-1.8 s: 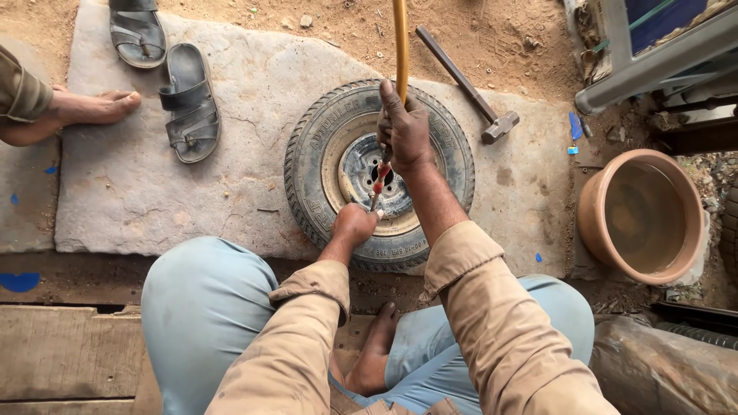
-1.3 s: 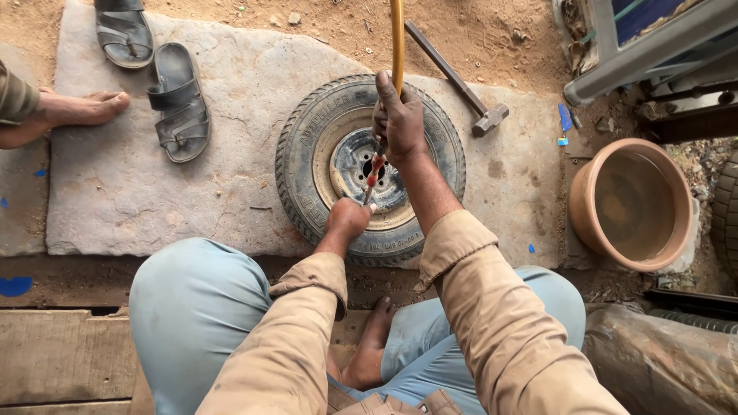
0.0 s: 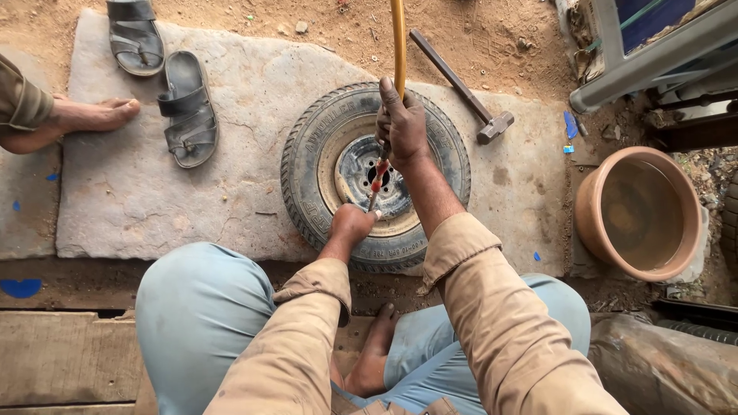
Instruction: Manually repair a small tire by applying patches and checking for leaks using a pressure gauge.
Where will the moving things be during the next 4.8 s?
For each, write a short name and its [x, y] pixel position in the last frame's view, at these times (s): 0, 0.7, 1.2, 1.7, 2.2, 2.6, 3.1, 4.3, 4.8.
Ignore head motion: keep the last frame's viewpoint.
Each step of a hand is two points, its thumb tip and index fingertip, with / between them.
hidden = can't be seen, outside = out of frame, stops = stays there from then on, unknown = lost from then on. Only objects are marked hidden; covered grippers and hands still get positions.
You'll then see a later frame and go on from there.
yellow air hose with red and metal nozzle: [400, 81] [389, 84] [394, 85] [391, 89] [382, 92] [380, 94] [388, 107] [380, 103] [375, 104]
right hand: [386, 80]/[384, 101] [374, 83]/[375, 103] [376, 83]/[378, 104] [373, 92]/[378, 114] [360, 97]/[372, 118] [355, 100]/[374, 125] [363, 109]/[376, 129] [359, 117]/[371, 136] [357, 122]/[370, 141]

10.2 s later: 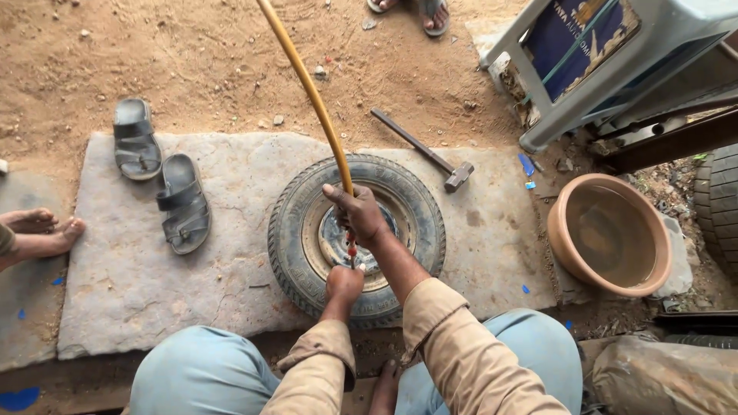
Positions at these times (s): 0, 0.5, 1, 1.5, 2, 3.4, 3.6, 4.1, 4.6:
yellow air hose with red and metal nozzle: [345, 173] [345, 176] [346, 174] [329, 179] [326, 181] [328, 173] [329, 173] [330, 179] [338, 175]
right hand: [327, 188]/[342, 205] [326, 188]/[341, 204] [328, 186]/[342, 202] [309, 194]/[328, 207] [309, 198]/[326, 211] [312, 192]/[327, 205] [311, 191]/[327, 205] [314, 196]/[327, 212] [320, 191]/[333, 205]

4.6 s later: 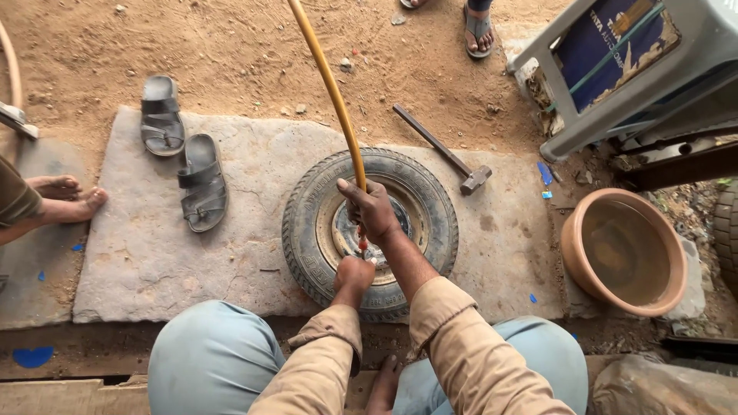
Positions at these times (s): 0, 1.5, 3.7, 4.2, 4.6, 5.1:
yellow air hose with red and metal nozzle: [359, 168] [364, 170] hidden hidden hidden [305, 137]
round tire pressure gauge: hidden hidden outside hidden outside [533, 167]
left hand: [375, 261]/[362, 268] [386, 282]/[385, 284] unknown
right hand: [341, 183]/[352, 198] [346, 188]/[357, 199] outside outside unknown

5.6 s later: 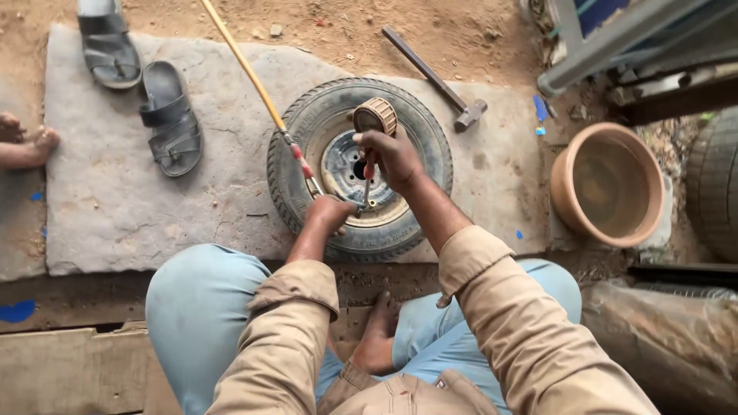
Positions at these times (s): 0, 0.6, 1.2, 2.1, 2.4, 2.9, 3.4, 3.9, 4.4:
yellow air hose with red and metal nozzle: [263, 95] [270, 106] [273, 102] [394, 116] [431, 91] [413, 98] [402, 108] [395, 116] [392, 119]
round tire pressure gauge: [375, 118] [350, 130] [362, 121] [413, 55] [456, 53] [447, 35] [436, 36] [426, 61] hidden
left hand: [353, 206]/[345, 214] [370, 202]/[350, 209] [366, 204]/[349, 206] [391, 258]/[391, 255] [380, 238]/[380, 230] [369, 197]/[364, 215] [370, 204]/[361, 221] [368, 204]/[355, 212] [370, 207]/[355, 218]
right hand: [362, 140]/[362, 142] [340, 151]/[334, 139] [353, 142]/[338, 128] [391, 73]/[367, 79] [418, 57]/[418, 79] [418, 39]/[418, 62] [405, 40]/[407, 61] [405, 52]/[406, 73] [408, 58]/[403, 77]

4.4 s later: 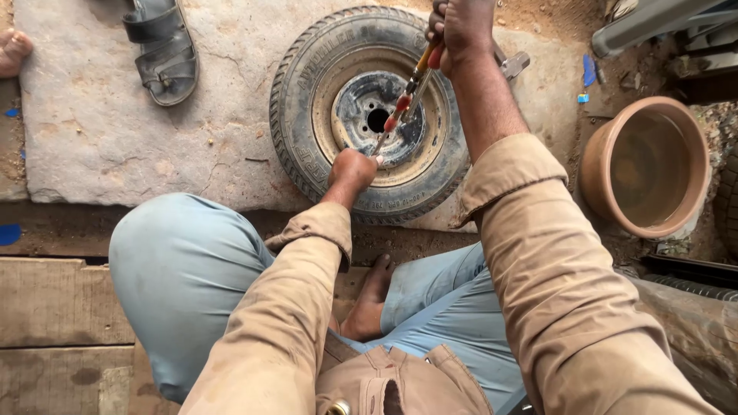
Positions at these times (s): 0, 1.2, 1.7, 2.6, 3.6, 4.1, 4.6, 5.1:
yellow air hose with red and metal nozzle: [426, 58] [424, 46] outside outside outside outside outside outside
right hand: outside/[448, 1] outside outside outside outside outside outside outside

